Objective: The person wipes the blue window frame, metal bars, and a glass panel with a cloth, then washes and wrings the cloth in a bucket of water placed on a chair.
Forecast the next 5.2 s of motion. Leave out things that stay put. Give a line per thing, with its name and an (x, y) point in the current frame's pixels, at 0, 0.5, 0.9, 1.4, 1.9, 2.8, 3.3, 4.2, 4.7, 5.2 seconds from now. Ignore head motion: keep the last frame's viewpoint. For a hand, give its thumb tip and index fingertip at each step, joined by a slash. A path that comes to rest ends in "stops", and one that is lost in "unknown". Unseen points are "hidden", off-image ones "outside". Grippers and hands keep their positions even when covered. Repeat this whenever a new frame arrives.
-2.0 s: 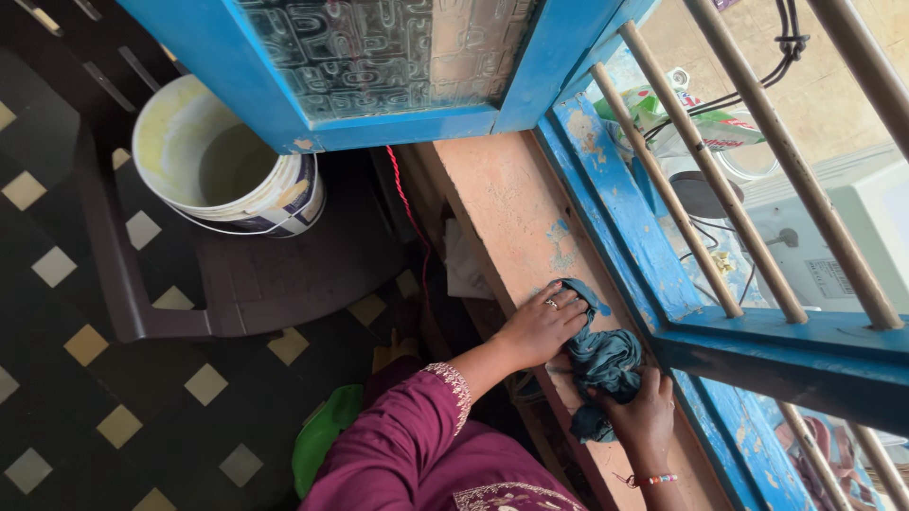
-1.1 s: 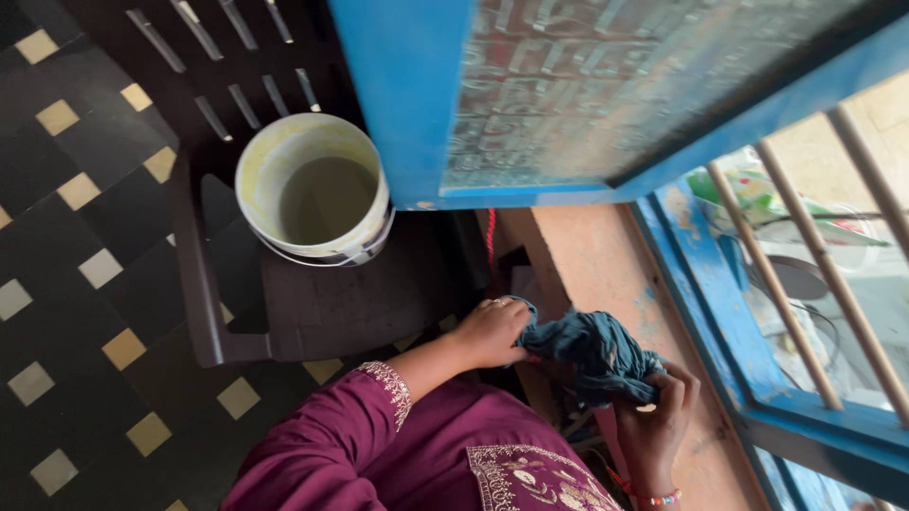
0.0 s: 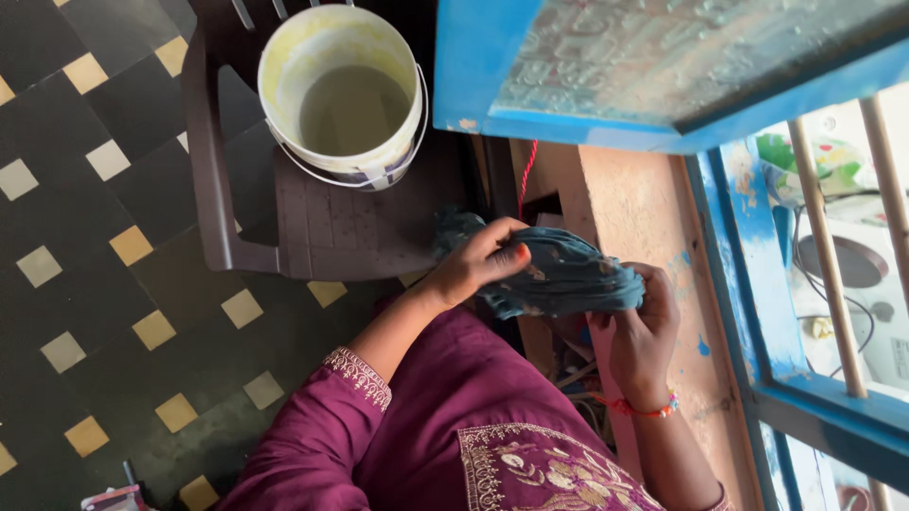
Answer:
teal cloth: (551, 274) (545, 270) (527, 252) (517, 264) (546, 297) (687, 120) (788, 66) (395, 204) (389, 196) (389, 194)
white plastic bucket: (342, 94) (342, 94) (342, 94) (342, 94) (342, 94) (342, 94) (342, 94) (342, 94) (342, 94) (388, 160)
left hand: (526, 259)/(534, 250) (532, 275)/(526, 257) (473, 208)/(474, 207) (507, 260)/(524, 280) (525, 267)/(517, 274) (537, 234)/(548, 238) (783, 31)/outside (419, 164)/(425, 141) (410, 234)/(410, 225) (404, 245)/(405, 242)
right hand: (612, 287)/(615, 272) (590, 282)/(593, 254) (600, 268)/(586, 255) (582, 238)/(555, 232) (581, 310)/(575, 293) (748, 273)/(767, 241) unknown

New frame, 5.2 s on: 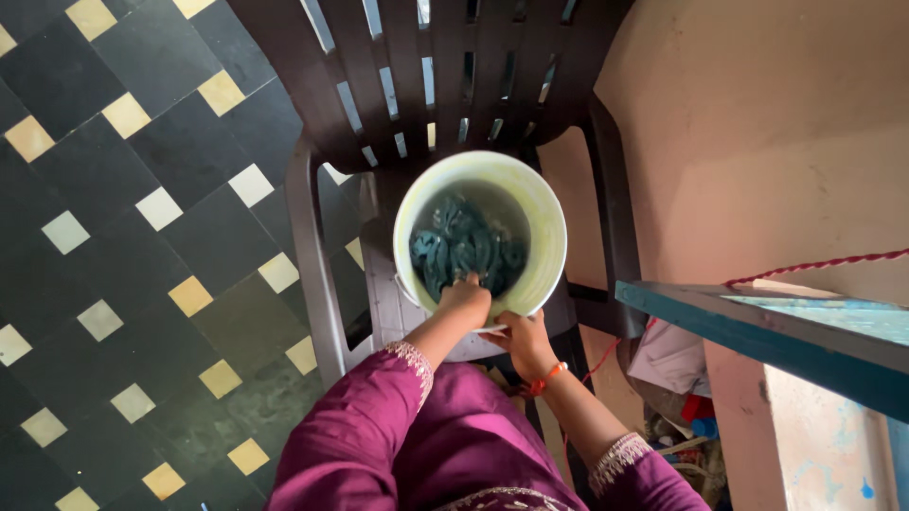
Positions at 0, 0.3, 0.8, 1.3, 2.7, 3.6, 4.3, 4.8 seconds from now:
teal cloth: (463, 248) (458, 263) (455, 240) (448, 253) (458, 231) (461, 245) (456, 241) (474, 222)
left hand: (476, 308)/(476, 303) (476, 323)/(476, 318) (469, 265)/(470, 262) (469, 294)/(472, 288) (468, 258)/(463, 252) (471, 256)/(469, 252) (475, 261)/(475, 254) (482, 276)/(488, 265)
right hand: (499, 318)/(498, 302) (498, 328)/(499, 312) (499, 320)/(499, 307) (528, 315)/(544, 290) (482, 251)/(482, 248) (488, 278)/(490, 280) (490, 262)/(491, 264) (509, 286)/(504, 274)

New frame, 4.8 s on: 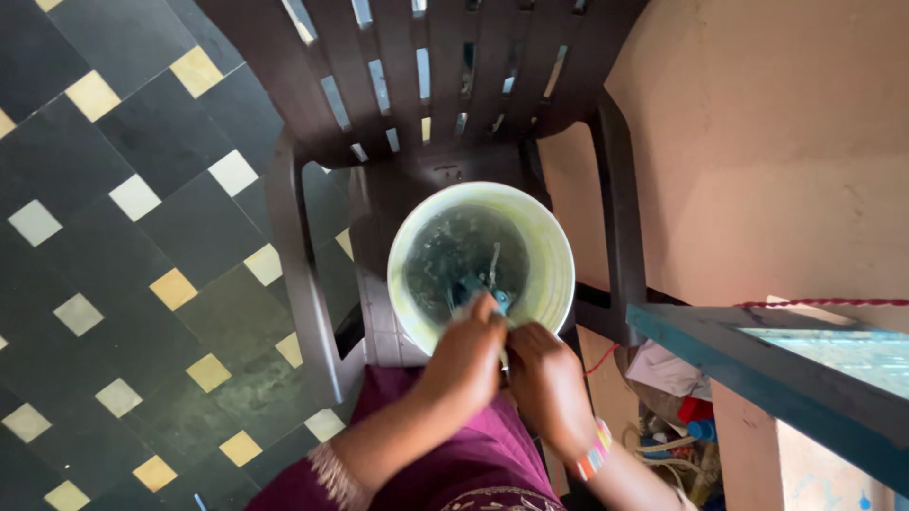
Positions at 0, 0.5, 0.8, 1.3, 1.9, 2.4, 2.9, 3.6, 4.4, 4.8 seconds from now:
teal cloth: (473, 288) (447, 285) (451, 294) (469, 439) (458, 430) (517, 439) (519, 382) (506, 381) (510, 399) (509, 413)
left hand: (488, 348)/(493, 334) (466, 297)/(468, 294) (482, 317)/(483, 308) outside (347, 443)/(341, 420) (482, 369)/(477, 355) (499, 301)/(512, 307) (466, 335)/(451, 334) (500, 423)/(494, 398) (507, 455)/(490, 422)
right hand: (519, 358)/(512, 346) (503, 341)/(506, 325) (512, 357)/(524, 318) (508, 415)/(496, 374) (544, 424)/(550, 386) (553, 458)/(551, 406) (515, 494)/(532, 442) (553, 441)/(544, 404) (541, 378)/(486, 382) (524, 400)/(507, 394)

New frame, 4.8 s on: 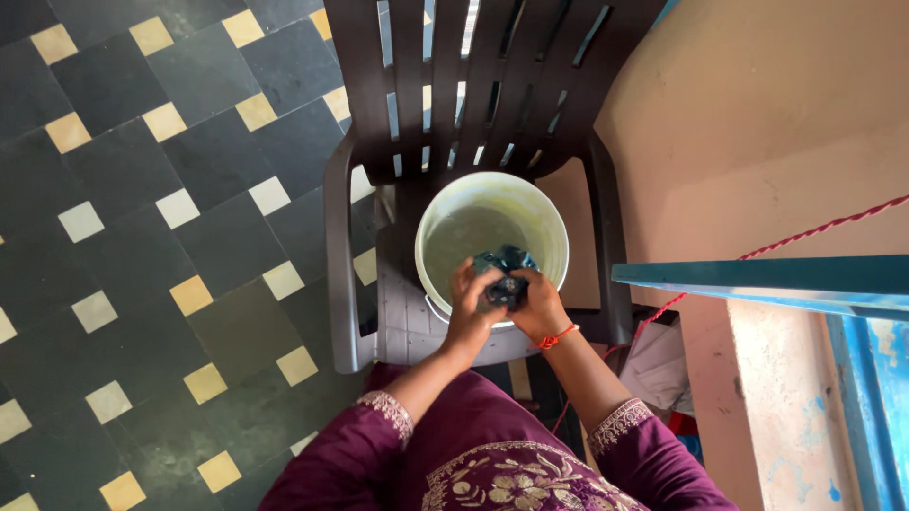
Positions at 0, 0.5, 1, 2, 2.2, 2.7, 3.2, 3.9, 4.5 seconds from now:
teal cloth: (504, 275) (503, 288) (505, 283) (507, 297) (508, 281) (522, 282) (500, 290) (514, 299) (528, 279)
left hand: (500, 302)/(490, 275) (500, 267)/(504, 268) (453, 244)/(463, 253) (493, 241)/(461, 213) (491, 218)/(482, 222) (470, 217)/(493, 228) (498, 238)/(490, 227) (532, 216)/(491, 227) (456, 192)/(507, 173)
right hand: (517, 271)/(503, 268) (526, 271)/(502, 272) (528, 274)/(515, 273) (496, 291)/(493, 292) (531, 279)/(515, 284) (561, 292)/(528, 285) (506, 306)/(504, 307) (543, 305)/(516, 316) (582, 303)/(537, 306)

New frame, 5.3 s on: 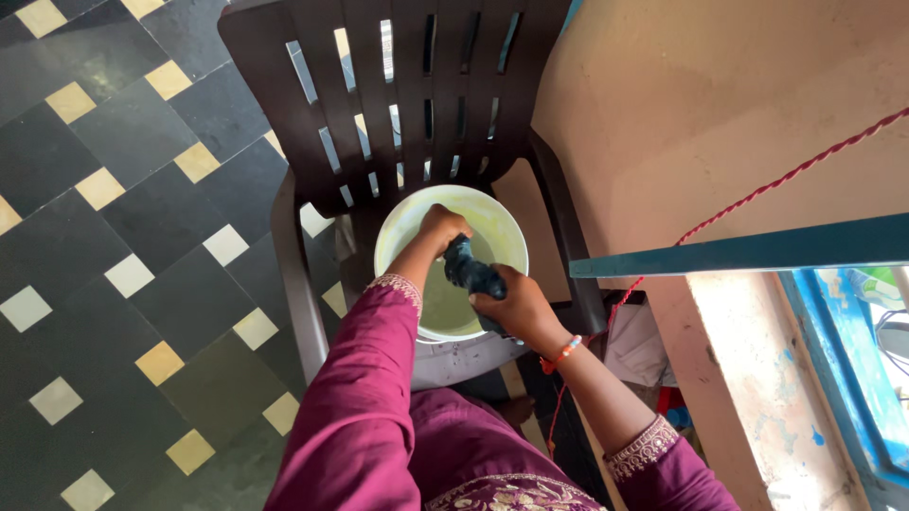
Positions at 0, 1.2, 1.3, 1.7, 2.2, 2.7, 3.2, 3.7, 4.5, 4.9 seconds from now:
teal cloth: (474, 275) (427, 318) (431, 321) (458, 301) (454, 288) (460, 285) (471, 287) (424, 300) (473, 271) (453, 293)
left hand: (468, 231)/(460, 228) (325, 253)/(381, 173) (355, 235)/(403, 191) (445, 223)/(451, 228) (460, 243)/(458, 248) (470, 244)/(464, 248) (511, 286)/(490, 199) (410, 357)/(399, 316) (486, 250)/(470, 271) (490, 287)/(483, 277)
right hand: (473, 300)/(487, 273) (528, 324)/(451, 335) (507, 352)/(454, 343) (459, 363)/(471, 306) (458, 339)/(475, 309) (456, 337)/(480, 299) (493, 283)/(435, 282) (494, 266)/(496, 255) (415, 351)/(423, 338) (380, 361)/(387, 344)

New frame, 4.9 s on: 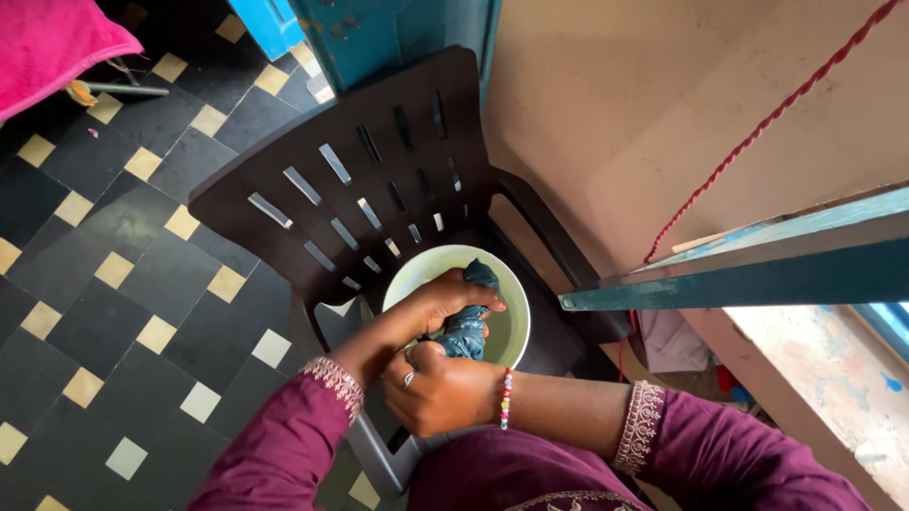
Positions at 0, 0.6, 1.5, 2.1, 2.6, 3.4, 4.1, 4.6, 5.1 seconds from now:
teal cloth: (467, 321) (479, 317) (464, 289) (484, 372) (491, 469) outside (486, 503) (449, 393) (437, 380)
left hand: (503, 305)/(496, 298) (491, 307)/(488, 290) (468, 247)/(440, 235) (486, 285)/(478, 275) (396, 370)/(478, 319) (490, 445)/(510, 418) (427, 386)/(439, 368) (444, 318)/(438, 315) (431, 314)/(429, 315)
right hand: (418, 399)/(417, 383) (402, 368)/(394, 359) (459, 321)/(479, 282) (460, 408)/(460, 374) outside/(424, 473) outside outside (428, 417)/(436, 375) (423, 396)/(438, 375)

